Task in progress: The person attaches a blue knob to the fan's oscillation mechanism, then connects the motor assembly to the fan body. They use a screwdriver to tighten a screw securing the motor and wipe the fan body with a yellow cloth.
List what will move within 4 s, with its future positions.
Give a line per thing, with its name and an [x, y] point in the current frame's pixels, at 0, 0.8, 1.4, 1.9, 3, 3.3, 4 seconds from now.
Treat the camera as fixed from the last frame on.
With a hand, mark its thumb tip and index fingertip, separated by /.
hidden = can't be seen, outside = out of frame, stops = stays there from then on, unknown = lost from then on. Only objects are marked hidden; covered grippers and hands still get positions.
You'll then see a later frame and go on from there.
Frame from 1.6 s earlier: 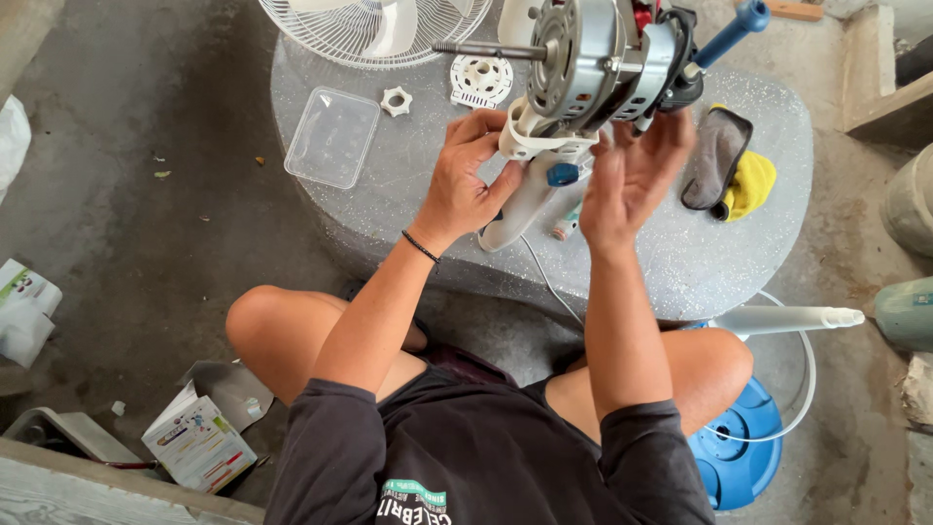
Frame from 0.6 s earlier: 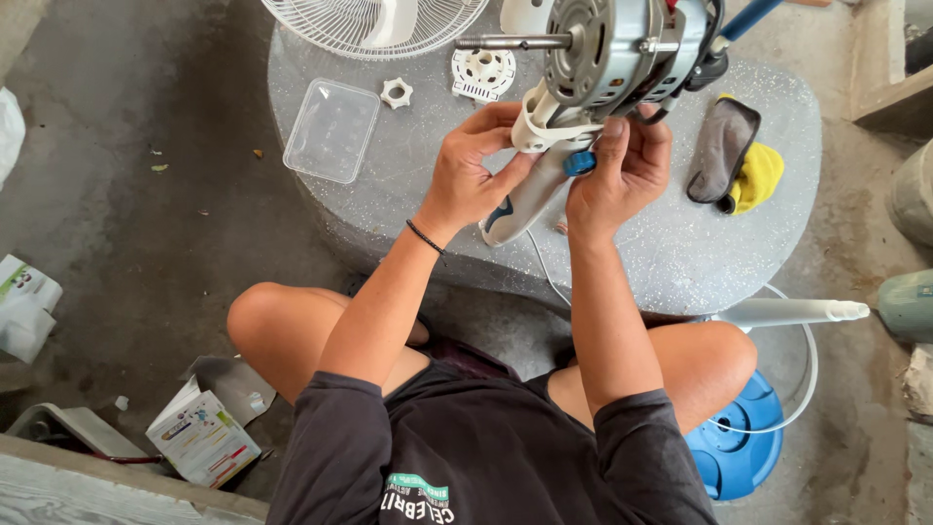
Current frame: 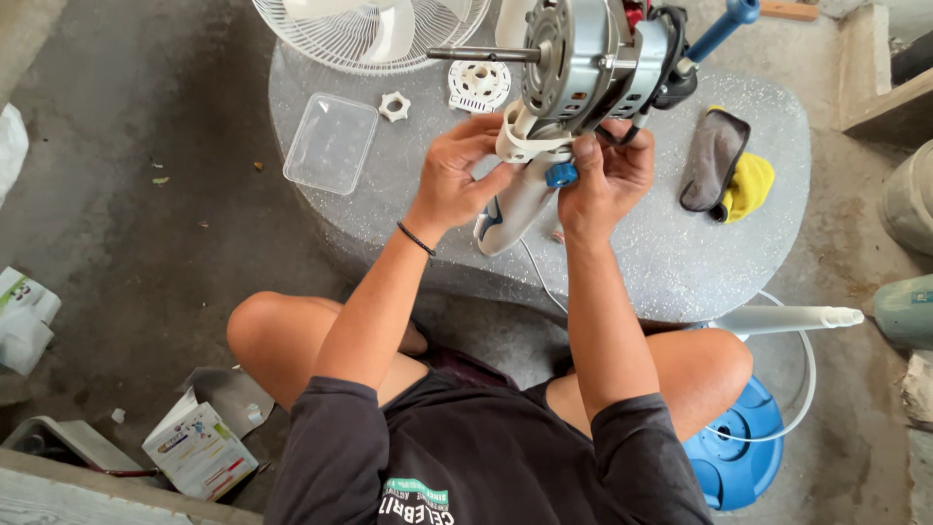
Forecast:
white fan body with attached motor: [554, 141] [547, 140] [546, 138] [544, 136] [535, 132] [539, 136] [498, 134]
left hand: [512, 165]/[522, 149] [510, 162]/[517, 148] [513, 163]/[518, 143] [508, 160]/[512, 144] [507, 151]/[513, 132] [515, 158]/[518, 144] [537, 192]/[513, 145]
right hand: [586, 138]/[610, 130] [576, 135]/[607, 121] [580, 137]/[595, 121] [579, 130]/[587, 114] [558, 137]/[578, 131] [565, 140]/[583, 136] [483, 257]/[528, 193]

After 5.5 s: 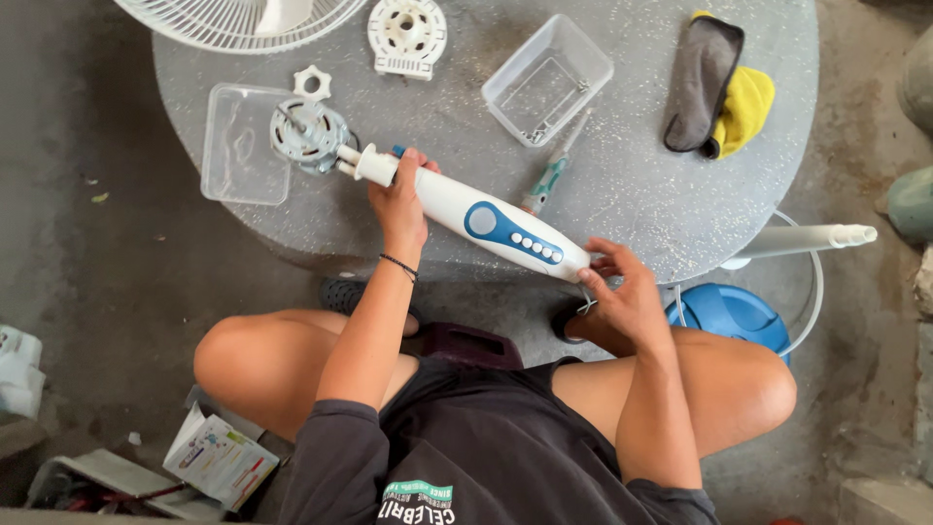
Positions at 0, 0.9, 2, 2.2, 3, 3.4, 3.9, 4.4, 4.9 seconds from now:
white fan body with attached motor: [426, 190] [435, 187] [388, 227] [368, 233] [358, 215] [291, 193] [359, 172] [437, 215] [434, 185]
yellow and gray cloth: [714, 93] [669, 109] [524, 237] [532, 277] [492, 261] [525, 289] [503, 329] [492, 324] [489, 291]
left hand: [411, 154]/[406, 157] [418, 151]/[417, 157] [436, 197]/[402, 179] [434, 216]/[392, 179] [426, 197]/[384, 150] [341, 197]/[314, 133] [413, 194]/[390, 133] [449, 279]/[434, 158] [383, 204]/[378, 148]
right hand: [581, 274]/[590, 242] [703, 121]/[704, 102] [476, 272]/[499, 209] [512, 286]/[513, 234] [470, 251]/[480, 201] [512, 295]/[506, 238] [481, 318]/[458, 258] [444, 276]/[471, 194] [482, 223]/[497, 168]

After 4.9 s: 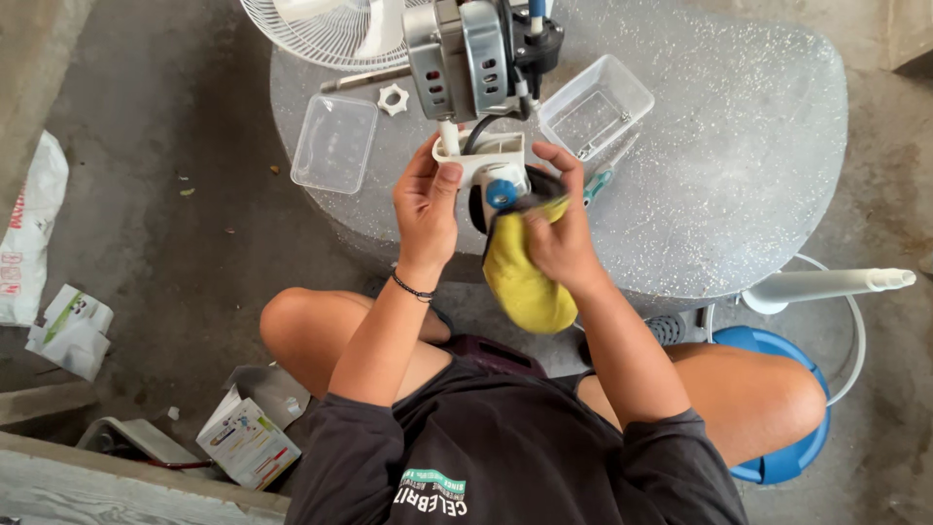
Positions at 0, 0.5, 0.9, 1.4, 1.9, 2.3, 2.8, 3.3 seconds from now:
white fan body with attached motor: [491, 160] [490, 172] [457, 182] [486, 184] [466, 170] [482, 173] [470, 164] [473, 154]
yellow and gray cloth: [525, 265] [519, 272] [520, 295] [508, 283] [498, 293] [501, 290] [508, 301] [509, 288]
left hand: [451, 167]/[452, 130] [438, 173]/[443, 130] [396, 177]/[404, 138] [439, 182]/[449, 143] [405, 166]/[403, 124] [424, 163]/[420, 119] [415, 152]/[433, 110] [451, 186]/[460, 156]
right hand: [525, 205]/[542, 160] [561, 192]/[566, 139] [524, 241]/[495, 213] [529, 192]/[548, 140] [503, 253]/[516, 198] [523, 220]/[518, 218] [489, 278]/[497, 227] [476, 224]/[513, 156]

